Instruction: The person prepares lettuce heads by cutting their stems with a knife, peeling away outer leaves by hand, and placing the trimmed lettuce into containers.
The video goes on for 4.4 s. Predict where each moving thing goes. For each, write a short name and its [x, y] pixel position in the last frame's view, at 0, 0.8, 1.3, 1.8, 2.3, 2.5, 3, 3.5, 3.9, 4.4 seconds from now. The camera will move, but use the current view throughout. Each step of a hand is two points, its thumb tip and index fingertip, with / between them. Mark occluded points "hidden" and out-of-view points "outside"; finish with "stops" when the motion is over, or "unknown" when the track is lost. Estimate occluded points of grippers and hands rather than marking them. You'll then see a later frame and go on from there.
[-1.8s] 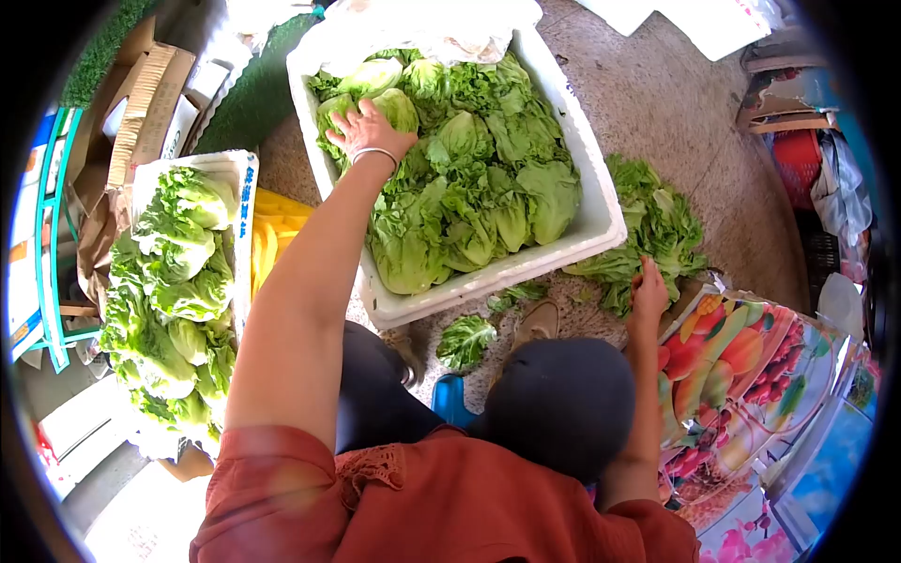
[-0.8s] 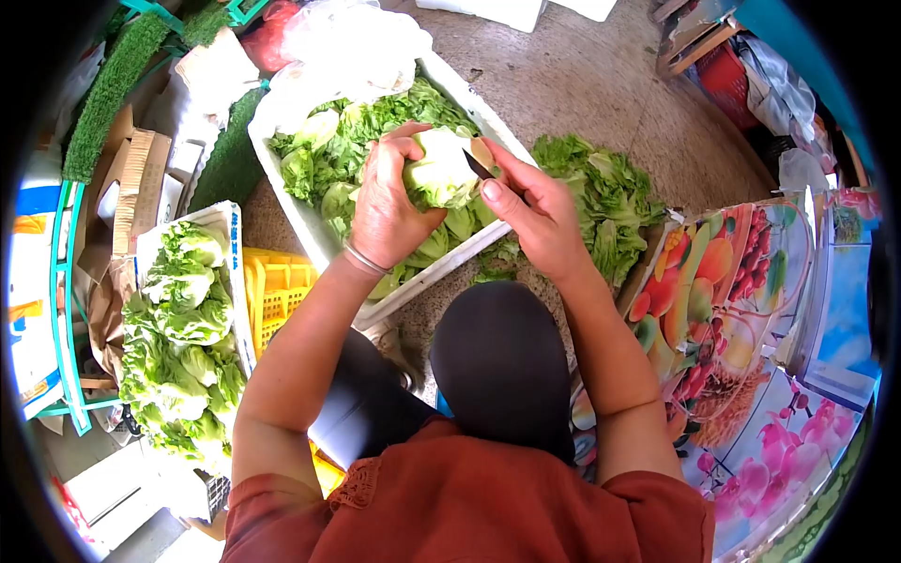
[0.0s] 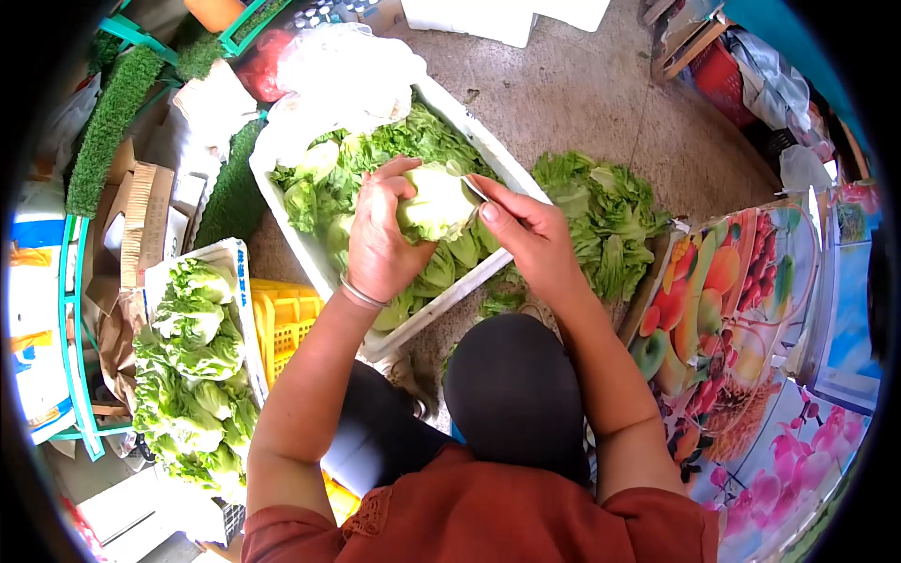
small knife with green handle: [480, 191] [473, 199] [556, 163] [481, 175] [464, 228] hidden hidden hidden hidden hidden
round pale lettuce head: [436, 203] [432, 188] [424, 201] [388, 187] [295, 176] [137, 209] [185, 277] [186, 286] stops
long leafy lettuce head: [385, 293] [385, 293] [385, 293] [385, 293] [385, 293] [385, 293] [385, 293] [385, 293] [382, 297] [358, 272]
left hand: [435, 230]/[414, 190] [440, 225]/[403, 171] [409, 210]/[382, 172] [342, 166]/[371, 161] [250, 176]/[249, 187] [150, 213]/[117, 227] [174, 291]/[166, 263] [171, 239]/[177, 209] [392, 270]/[364, 239] [349, 259]/[336, 240]
right hand: [485, 209]/[476, 182] [483, 200]/[479, 148] [546, 151]/[539, 126] [464, 176]/[475, 146] [435, 227]/[448, 221] [514, 219]/[525, 219] [551, 229]/[560, 234] [549, 198]/[564, 178] [570, 246]/[579, 234] [537, 237]/[529, 231]

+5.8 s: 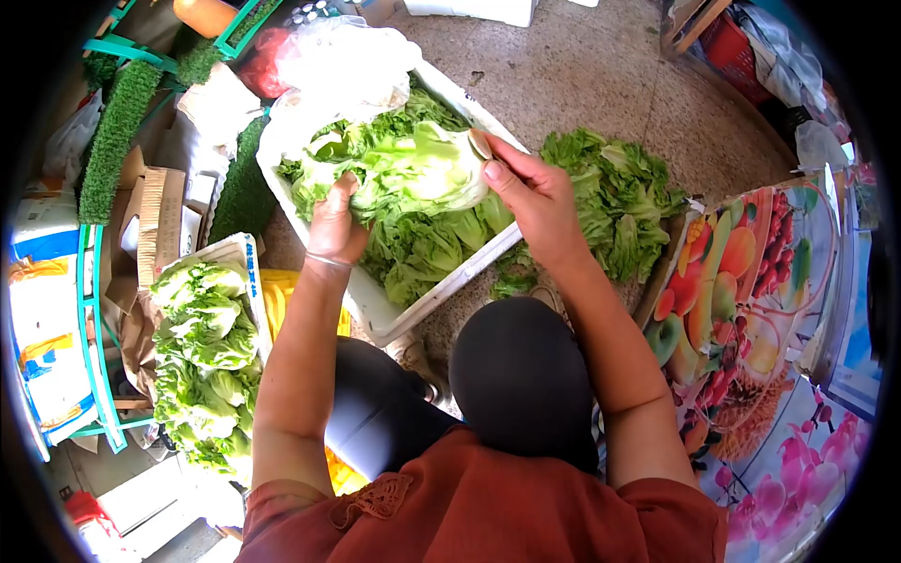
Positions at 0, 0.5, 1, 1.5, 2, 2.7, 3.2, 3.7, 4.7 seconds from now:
small knife with green handle: [481, 152] [582, 167] [620, 167] [378, 151] [260, 274] [502, 156] [515, 160] [515, 163] [505, 152]
long leafy lettuce head: [422, 172] [432, 172] [381, 171] [264, 208] [208, 299] [206, 283] stops
large leafy lettuce head: [448, 139] [448, 139] [448, 139] [448, 139] [448, 139] [448, 139] [450, 146] [436, 150] [461, 178]
left hand: [351, 174]/[358, 157] [366, 165]/[370, 155] [340, 166]/[333, 152] [214, 215]/[228, 210] [190, 300]/[185, 294] [402, 184]/[395, 178] [419, 128]/[433, 104] [392, 132]/[417, 120] [427, 151]/[459, 136]
right hand: [485, 170]/[483, 136] [556, 176]/[569, 131] [596, 177]/[607, 153] [360, 179]/[362, 158] [219, 265]/[231, 260] [493, 165]/[489, 167] [499, 163]/[492, 163] [513, 132]/[496, 129] [512, 159]/[505, 144]

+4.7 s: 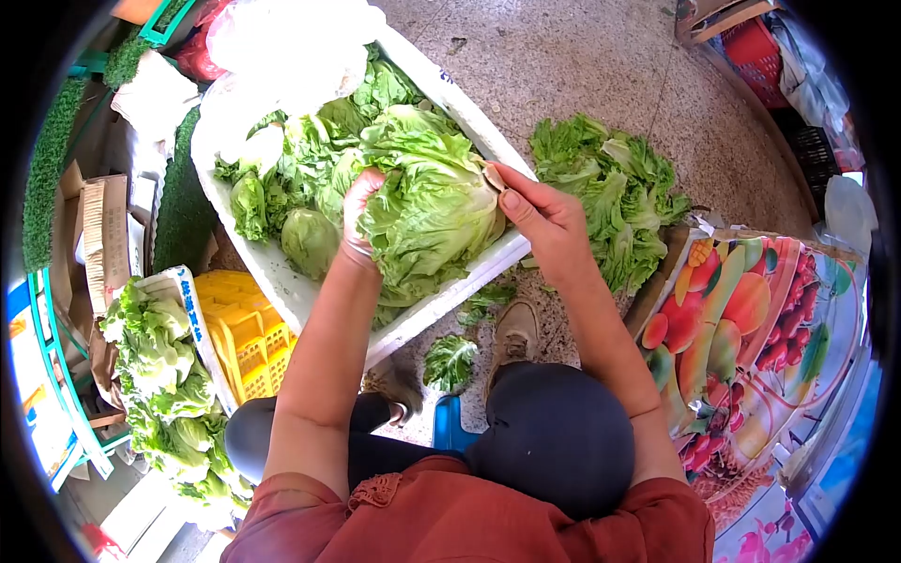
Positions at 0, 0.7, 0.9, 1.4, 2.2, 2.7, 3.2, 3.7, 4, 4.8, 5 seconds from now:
small knife with green handle: [494, 180] [537, 247] [547, 264] [555, 227] hidden hidden hidden hidden [566, 248] hidden hidden
large leafy lettuce head: [429, 197] [558, 177] [566, 170] [476, 133] [502, 189] [500, 195] [498, 205] [171, 231] [86, 422] [153, 330] [148, 330]
left hand: [381, 172]/[429, 143] [457, 132]/[502, 120] [502, 194]/[504, 134] [486, 146]/[494, 132] [501, 204]/[501, 170] [504, 231]/[502, 190] [494, 242]/[497, 195] [107, 285]/[149, 241] [85, 387]/[94, 360] [122, 318]/[123, 321] [109, 321]/[108, 326]
right hand: [504, 194]/[494, 164] [596, 173]/[559, 149] [584, 191]/[537, 176] [574, 177]/[537, 184] [565, 190]/[582, 166] [543, 190]/[559, 155] [605, 178]/[612, 161] [587, 199]/[595, 177] [565, 211]/[572, 181] [600, 229]/[609, 254] [579, 232]/[582, 244]

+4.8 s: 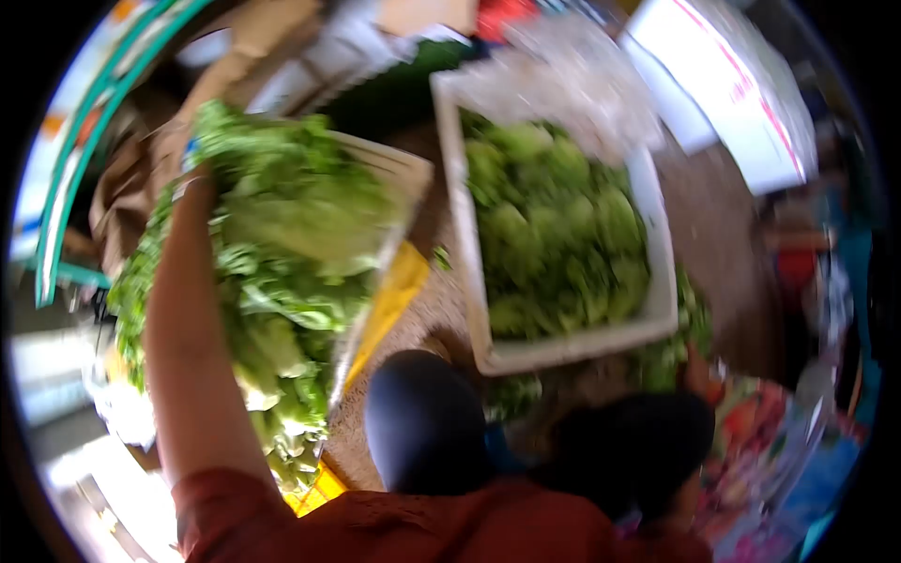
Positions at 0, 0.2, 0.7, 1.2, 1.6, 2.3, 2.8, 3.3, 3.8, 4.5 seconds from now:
small knife with green handle: hidden hidden hidden [704, 332] [699, 313] [685, 305] [681, 308] [685, 339] stops
small lettuce heart: hidden [577, 217] [577, 217] [583, 217] [657, 278] [660, 297] [656, 298] [629, 244] [624, 206] [605, 194]
left hand: [222, 144]/[213, 150] [209, 133]/[197, 137] [576, 219]/[562, 202] [584, 233]/[575, 204] [663, 295]/[674, 268] [669, 314]/[674, 293] [662, 312]/[673, 290] [647, 255]/[638, 239] [641, 224]/[614, 196] [626, 221]/[598, 198]
right hand: [692, 341]/[688, 358] [680, 338]/[674, 346] [666, 347]/[662, 345] [717, 326]/[724, 316] [700, 321]/[700, 302] [685, 318]/[686, 299] [683, 318]/[683, 299] [696, 323]/[695, 310] [691, 326]/[687, 316] [689, 327]/[682, 318]

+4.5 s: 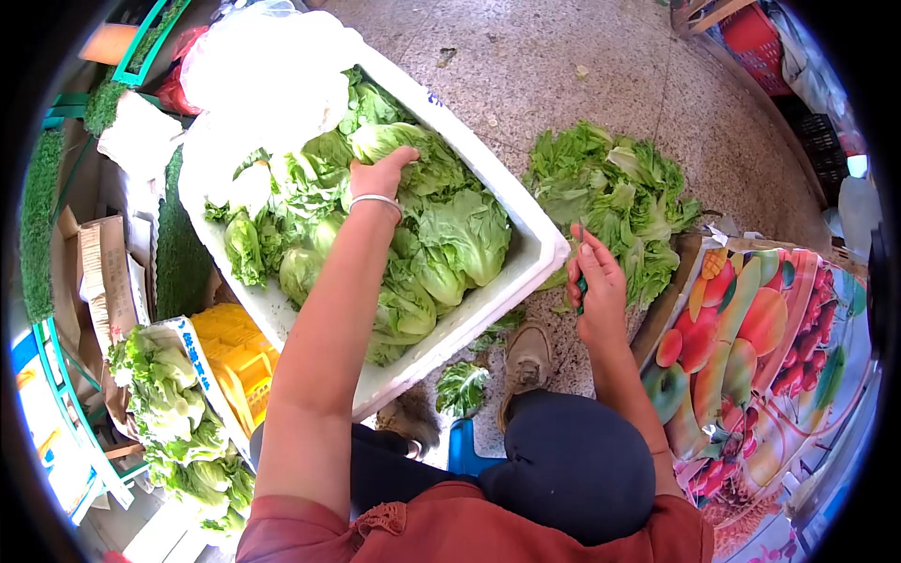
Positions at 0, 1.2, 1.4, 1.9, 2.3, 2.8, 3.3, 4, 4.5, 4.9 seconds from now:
small knife with green handle: [581, 267] [577, 218] [564, 235] [557, 238] [560, 238] [584, 267] [600, 238] [563, 281] [515, 297] [477, 256]
small lettuce heart: [377, 144] [484, 266] [504, 274] [513, 278] [519, 277] [520, 275] [519, 275] [119, 422] [129, 428] [146, 396]
lettuce head with thick stem: [420, 162] [480, 197] [496, 210] [503, 213] [507, 211] [514, 214] [513, 213] [76, 403] [113, 430] [131, 394]
left hand: [410, 157]/[374, 155] [463, 248]/[472, 216] [477, 260]/[497, 231] [481, 254]/[508, 240] [489, 251]/[511, 239] [488, 251]/[512, 237] [488, 251]/[511, 235] [102, 420]/[86, 431] [124, 439]/[114, 427] [143, 409]/[136, 391]
right hand: [585, 246]/[575, 230] [580, 231]/[576, 201] [555, 241]/[559, 196] [547, 244]/[553, 198] [554, 244]/[556, 198] [581, 233]/[566, 216] [600, 216]/[590, 203] [566, 241]/[549, 227] [444, 253]/[462, 173] [421, 211]/[432, 167]

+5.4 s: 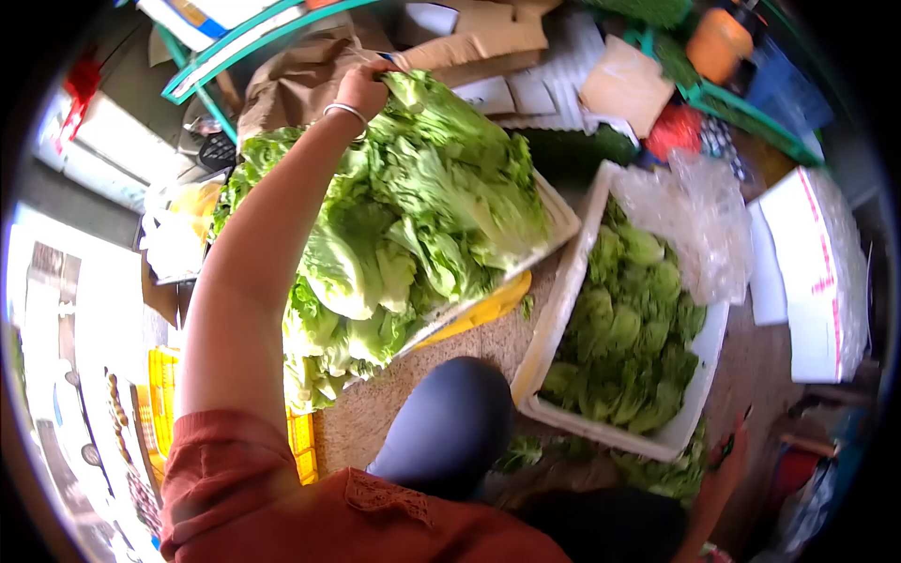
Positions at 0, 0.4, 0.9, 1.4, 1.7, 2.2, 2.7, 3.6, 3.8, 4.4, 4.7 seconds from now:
small knife with green handle: [729, 443] [721, 444] [684, 468] [699, 452] [710, 440] [711, 445] [701, 477] [718, 474] [709, 477] [684, 484] [680, 487]
small slim lettuce head: hidden [678, 298] [669, 286] [704, 376] [703, 428] [707, 433] [709, 423] [440, 198] hidden hidden hidden
left hand: [380, 87]/[397, 73] [556, 121]/[583, 111] [672, 312]/[662, 268] [692, 385]/[712, 370] [697, 430]/[717, 424] [701, 436]/[720, 430] [698, 431]/[717, 418] [455, 245]/[487, 236] [402, 299]/[434, 263] [654, 403]/[661, 375] [665, 428]/[669, 392]
right hand: [741, 426]/[739, 414] [713, 442]/[713, 435] [686, 462]/[685, 456] [705, 442]/[706, 429] [709, 447]/[717, 433] [709, 448]/[716, 436] [708, 472]/[712, 464] [713, 467]/[718, 460] [709, 458]/[717, 449] [680, 478]/[685, 474] [675, 482]/[678, 478]

